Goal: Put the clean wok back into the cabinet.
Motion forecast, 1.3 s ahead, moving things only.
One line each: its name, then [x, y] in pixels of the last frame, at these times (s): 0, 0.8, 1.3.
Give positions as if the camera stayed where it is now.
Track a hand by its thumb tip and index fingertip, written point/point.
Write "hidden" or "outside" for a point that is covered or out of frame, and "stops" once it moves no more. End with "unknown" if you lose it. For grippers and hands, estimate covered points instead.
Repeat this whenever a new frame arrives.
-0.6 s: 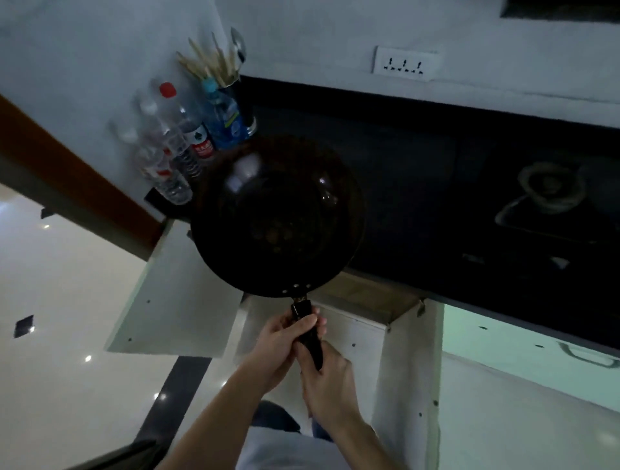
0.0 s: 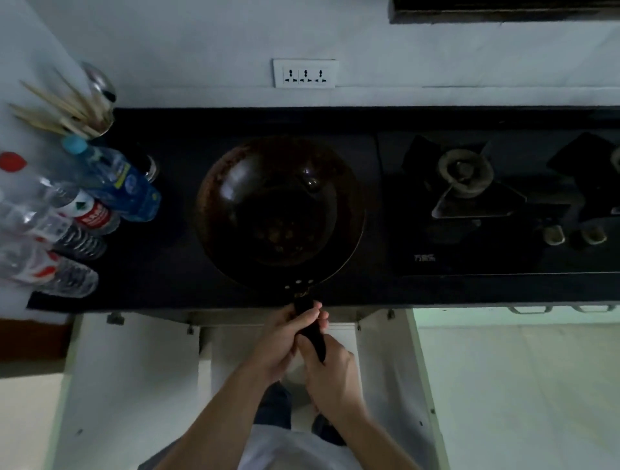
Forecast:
dark round wok with black handle: [281, 215] [281, 186] [277, 186]
left hand: [317, 316]/[324, 311] [289, 277]/[295, 274] [284, 267]/[292, 274]
right hand: [302, 338]/[303, 352] [267, 291]/[264, 308] [260, 287]/[255, 302]

